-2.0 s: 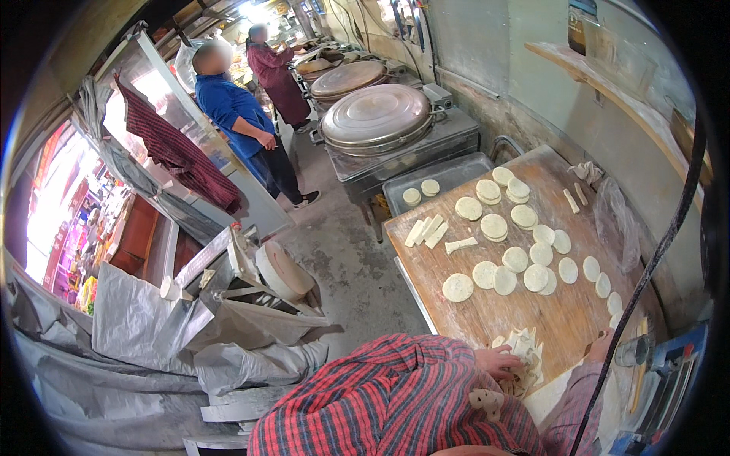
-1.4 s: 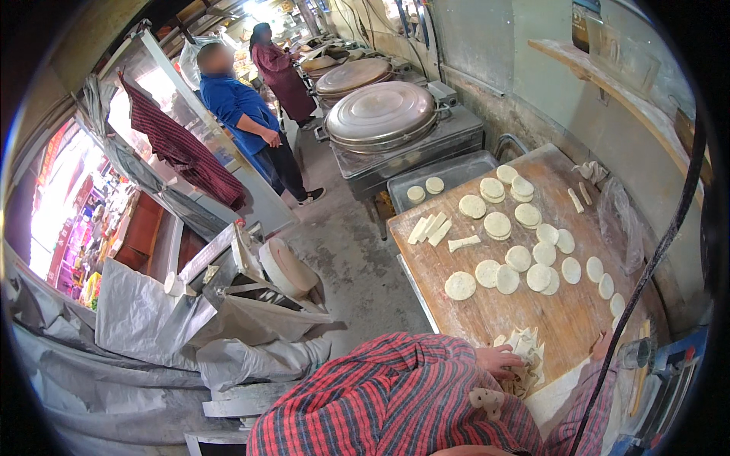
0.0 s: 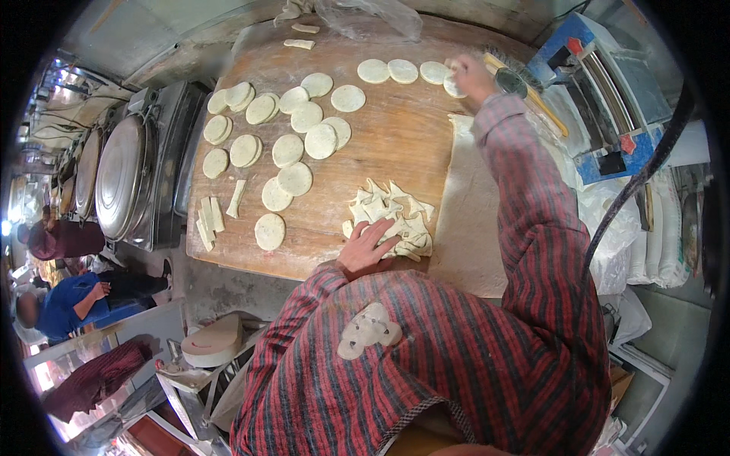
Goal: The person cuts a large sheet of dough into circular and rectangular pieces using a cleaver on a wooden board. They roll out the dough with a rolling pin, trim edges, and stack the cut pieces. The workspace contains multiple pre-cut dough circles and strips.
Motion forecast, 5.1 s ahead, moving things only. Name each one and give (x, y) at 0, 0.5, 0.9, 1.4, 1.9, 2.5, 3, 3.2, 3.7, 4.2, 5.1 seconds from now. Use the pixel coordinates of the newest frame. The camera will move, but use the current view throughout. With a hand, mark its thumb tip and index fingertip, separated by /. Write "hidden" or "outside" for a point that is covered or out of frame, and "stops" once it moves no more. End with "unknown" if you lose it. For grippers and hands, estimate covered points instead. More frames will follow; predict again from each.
pile of dough scraps: (394, 219) (382, 223) (372, 224) (361, 212) (363, 204) (367, 223) (359, 228) (358, 233) (357, 213) (206, 342) hidden
left hand: (387, 260)/(397, 238) (389, 251)/(396, 228) (368, 263)/(353, 201) (373, 232)/(355, 191) (380, 231)/(376, 199) (372, 241)/(372, 203) (371, 249)/(350, 209) (379, 259)/(349, 214) (373, 216)/(347, 198) (207, 349)/(190, 351) (251, 354)/(241, 337)
right hand: (454, 76)/(451, 71) (380, 195)/(369, 177) (399, 256)/(386, 212) (369, 204)/(372, 189) (371, 221)/(383, 199) (391, 225)/(400, 206) (420, 226)/(417, 222) (367, 212)/(363, 195) (358, 192)/(354, 189) (192, 330)/(189, 333) (385, 287)/(403, 258)

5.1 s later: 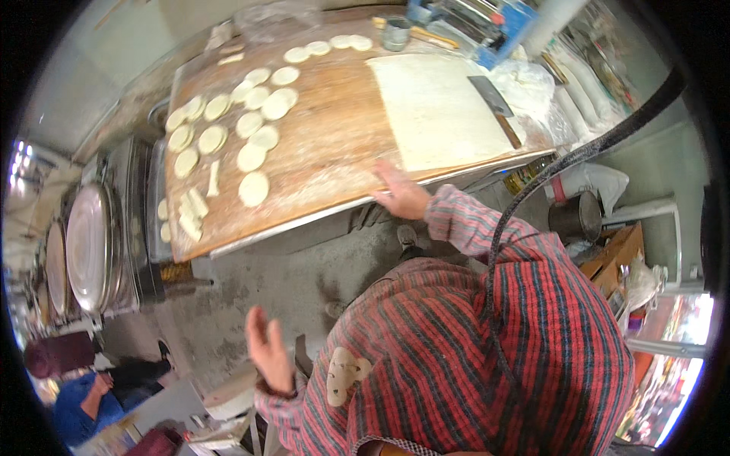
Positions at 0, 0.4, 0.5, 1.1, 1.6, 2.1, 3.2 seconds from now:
large dough sheet: (439, 112) (439, 112) (433, 117) (435, 126) (429, 126) (415, 130) (392, 155)
cleaver with wooden handle: (492, 98) (488, 100) (487, 100) (551, 124) (549, 126) (549, 126) hidden
left hand: (273, 328)/(256, 313) (387, 149)/(371, 144) (378, 139)/(370, 142) (353, 79)/(361, 85) (346, 79)/(335, 87) (348, 108)/(337, 113) (319, 161)/(318, 167)
right hand: (375, 197)/(378, 169) (493, 136)/(498, 125) (492, 136)/(496, 127) (539, 149)/(545, 150) (500, 132)/(507, 135) (482, 116)/(486, 124) (391, 38)/(392, 35)

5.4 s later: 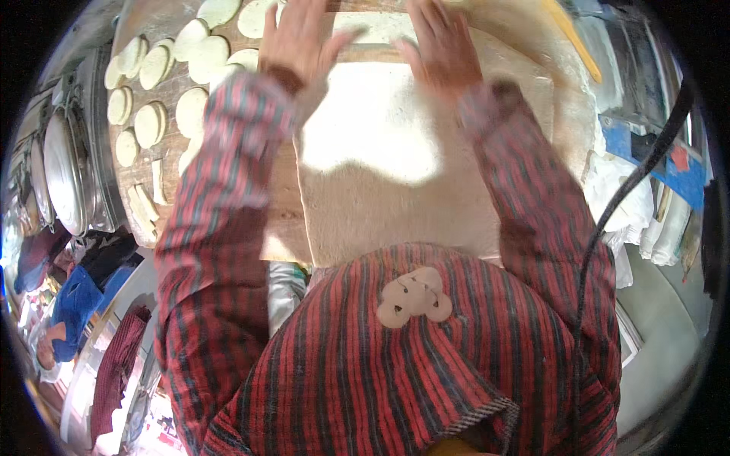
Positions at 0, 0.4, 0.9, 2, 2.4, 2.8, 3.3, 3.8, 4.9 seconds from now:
large dough sheet: (399, 148) (399, 148) (399, 148) (399, 148) (399, 148) (399, 148) (399, 148) (399, 148) (424, 146)
wooden rolling pin: (371, 52) (369, 34) (375, 129) (473, 106) (469, 60) (465, 28) (472, 150) (471, 215) (541, 57)
left hand: (373, 30)/outside outside (357, 161)/(327, 110) (450, 134)/(463, 110) (498, 44)/outside (466, 19)/outside (477, 165)/(473, 113) (460, 238)/(467, 193) (337, 112)/(319, 102)
right hand: (400, 23)/outside (405, 9)/outside (412, 143)/(417, 114) (513, 145)/(516, 121) (516, 46)/(529, 19) (513, 20)/outside (511, 144)/(524, 122) (499, 224)/(516, 198) (541, 76)/(550, 73)

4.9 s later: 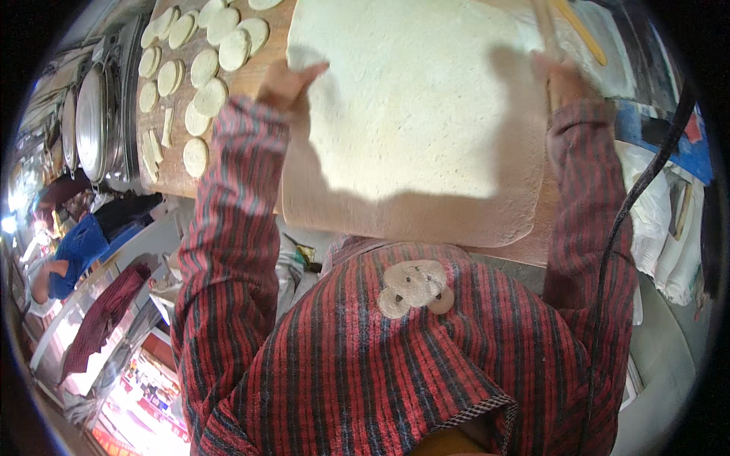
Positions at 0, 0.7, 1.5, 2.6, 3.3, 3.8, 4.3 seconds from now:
large dough sheet: (413, 114) (416, 99) (416, 99) (416, 99) (416, 99) (416, 99) (411, 96)
wooden rolling pin: (549, 46) (307, 97) (336, 171) (454, 207) (478, 193) (481, 219) (566, 116)
left hand: (321, 68)/(311, 62) (265, 74)/(250, 57) (323, 171)/(309, 129) (421, 229)/(418, 180) (432, 187)/(443, 164) (469, 215)/(475, 166) (296, 158)/(266, 147)
right hand: (537, 50)/(550, 52) (359, 91)/(350, 59) (379, 162)/(387, 127) (471, 223)/(486, 192) (502, 198)/(507, 177) (495, 201)/(507, 168) (560, 159)/(570, 146)

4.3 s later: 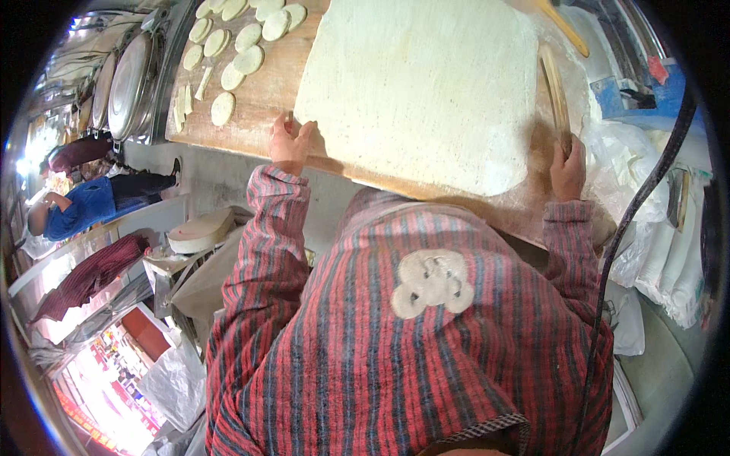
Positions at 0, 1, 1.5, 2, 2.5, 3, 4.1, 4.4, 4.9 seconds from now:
large dough sheet: (420, 89) (432, 68) (424, 71) (416, 76) (412, 82) stops
cleaver with wooden handle: (618, 244) (618, 244) (620, 244) (616, 244) (441, 142) (339, 116) (357, 36) (371, 5) outside
wooden rolling pin: (557, 100) (565, 123) stops
left hand: (310, 126)/(285, 117) (354, 5)/outside (332, 14)/(332, 10) (319, 90)/(324, 89) (313, 62)/(308, 48) (329, 78)/(323, 44) (347, 55)/(339, 23) (341, 55)/(338, 25) (341, 55)/(336, 26)
right hand: (556, 147)/(565, 136) (484, 169)/(512, 148) (574, 241)/(588, 245) (598, 246)/(607, 254) (413, 196)/(418, 202) (344, 173)/(361, 171) (366, 84)/(383, 82) (378, 43)/(397, 44) outside/(403, 9)

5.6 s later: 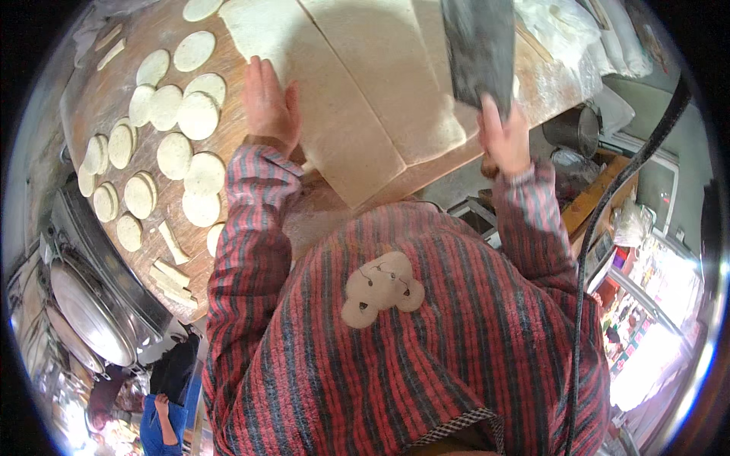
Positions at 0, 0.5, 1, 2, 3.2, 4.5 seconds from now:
cleaver with wooden handle: (479, 51) (462, 108) (450, 90) outside outside (488, 81)
left hand: (293, 87)/(268, 64) (396, 150)/(398, 113) (423, 150)/(420, 107) (370, 35)/(346, 2) (350, 11)/outside (448, 161)/(447, 115)
right hand: (484, 98)/(483, 91) (482, 156)/(487, 142) (471, 133)/(476, 124) (397, 9)/(405, 9) outside (506, 125)/(507, 116)

